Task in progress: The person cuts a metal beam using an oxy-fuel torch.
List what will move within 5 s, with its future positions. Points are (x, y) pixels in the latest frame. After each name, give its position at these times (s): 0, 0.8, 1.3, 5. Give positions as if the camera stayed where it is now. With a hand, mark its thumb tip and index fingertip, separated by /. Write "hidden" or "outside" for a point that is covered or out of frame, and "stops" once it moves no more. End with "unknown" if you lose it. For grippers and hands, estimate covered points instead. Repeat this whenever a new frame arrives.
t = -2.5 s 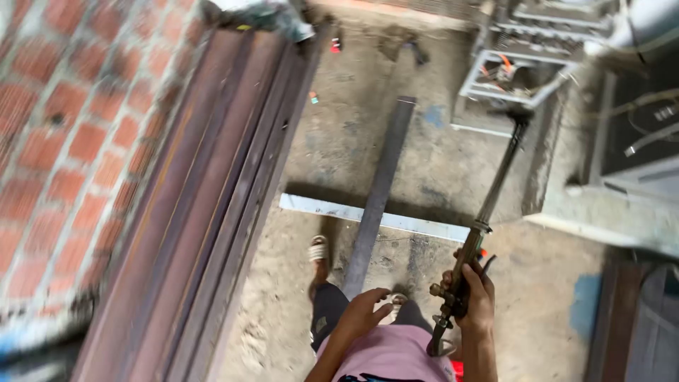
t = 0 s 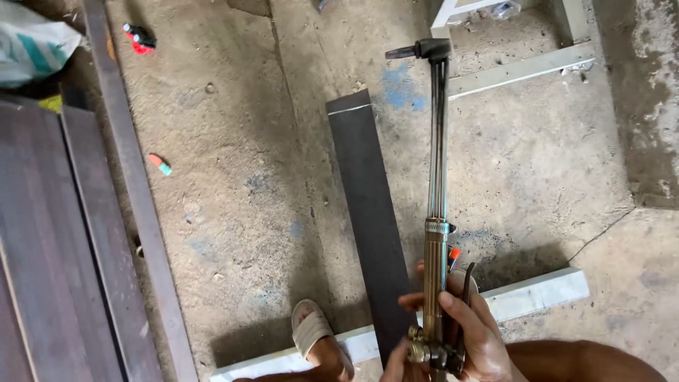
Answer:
oxy-fuel cutting torch: (437, 226) (490, 308) (459, 323) hidden
lighter with orange end: (453, 258) (523, 367) (502, 376) (471, 143)
left hand: (402, 338)/(428, 328) outside outside unknown
right hand: (444, 296)/(424, 266) outside/(480, 369) outside/(467, 371) (478, 138)/(464, 153)

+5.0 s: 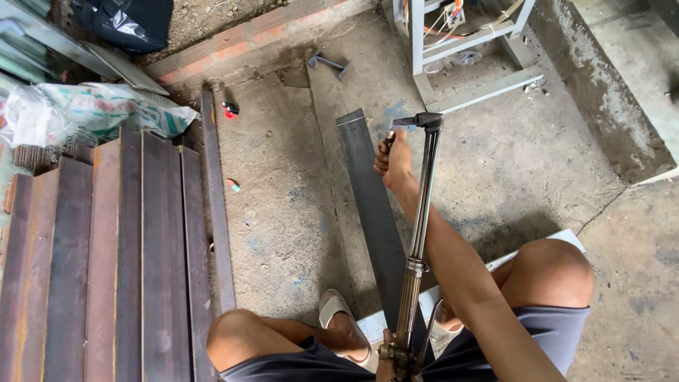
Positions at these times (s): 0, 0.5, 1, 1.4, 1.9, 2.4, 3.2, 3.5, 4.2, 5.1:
oxy-fuel cutting torch: hidden hidden hidden (407, 267) (399, 269) (404, 276) (415, 232) (423, 232) (407, 244) (417, 242)
lighter with orange end: (389, 139) (391, 145) (405, 206) (419, 263) (379, 166) (380, 170) (444, 271) (456, 271) (436, 275) (446, 277)
right hand: (392, 135)/(388, 147) (396, 131)/(389, 155) (436, 222)/(408, 242) (424, 255)/(404, 259) (389, 147)/(381, 177) (386, 159)/(380, 182) (445, 265)/(398, 270) (455, 268)/(413, 271) (434, 272)/(424, 286) (448, 273)/(433, 288)

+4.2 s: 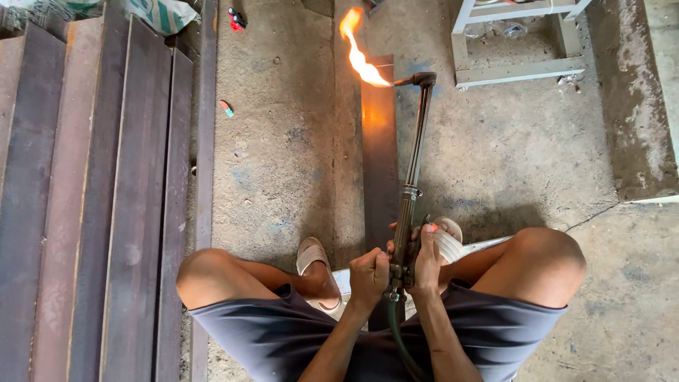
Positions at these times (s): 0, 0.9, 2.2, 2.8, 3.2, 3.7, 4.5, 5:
oxy-fuel cutting torch: (410, 192) (420, 191) stops
left hand: (381, 251)/(382, 272) (385, 258)/(389, 265) (389, 270)/(400, 265) (401, 282)/(401, 263) (405, 282)/(402, 265) (405, 281)/(402, 266) (390, 267)/(401, 263) (390, 266)/(400, 263)
right hand: (429, 224)/(415, 236) (444, 226)/(425, 238) (448, 230)/(433, 240) stops

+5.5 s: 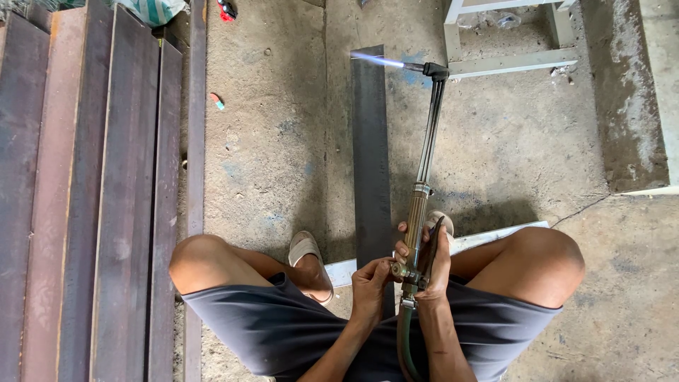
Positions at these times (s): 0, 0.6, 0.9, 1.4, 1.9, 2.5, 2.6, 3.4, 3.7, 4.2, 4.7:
oxy-fuel cutting torch: (421, 189) (422, 189) (421, 190) (421, 191) (428, 201) (409, 216) (409, 217) (425, 197) stops
lighter with orange end: hidden hidden hidden hidden (452, 239) (423, 215) (393, 203) (375, 295) (374, 293) (374, 293) (365, 290)
left hand: (387, 265)/(397, 261) (382, 263)/(391, 251) (398, 277)/(399, 262) (399, 278)/(399, 265) (394, 217)/(411, 215) (412, 215)/(419, 208) (387, 204)/(391, 196) (390, 287)/(394, 272) (389, 286)/(393, 274) (390, 286)/(394, 274) (380, 284)/(384, 268)
right hand: (444, 227)/(428, 238) (444, 227)/(428, 237) (443, 229)/(428, 239) (443, 229)/(427, 239) (455, 237)/(415, 237) (442, 257)/(407, 242) (444, 256)/(405, 240) (449, 236)/(422, 216) stops

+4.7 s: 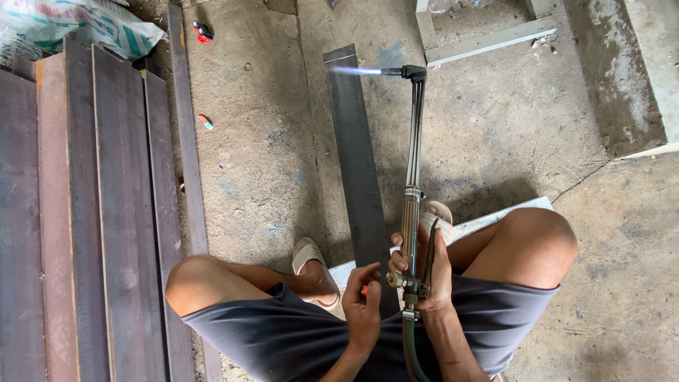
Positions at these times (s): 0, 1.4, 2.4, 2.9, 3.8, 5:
left hand: (379, 282)/(381, 265) (392, 286)/(391, 267) (386, 279)/(393, 274) (387, 279)/(394, 274) (387, 279)/(395, 276) (391, 282)/(395, 270)

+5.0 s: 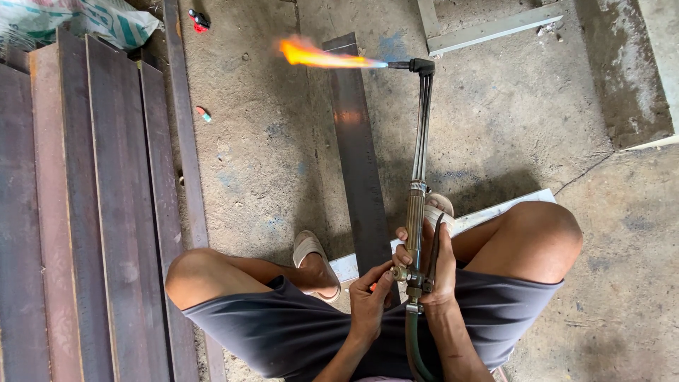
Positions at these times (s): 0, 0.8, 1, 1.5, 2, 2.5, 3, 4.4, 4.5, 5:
left hand: (391, 276)/(396, 264) (394, 277)/(396, 262) (393, 277)/(396, 261) (394, 279)/(395, 262) (386, 275)/(388, 258) (390, 275)/(396, 265) (390, 275)/(396, 266) (404, 285)/(401, 266) (404, 286)/(401, 266) (389, 273)/(396, 263)

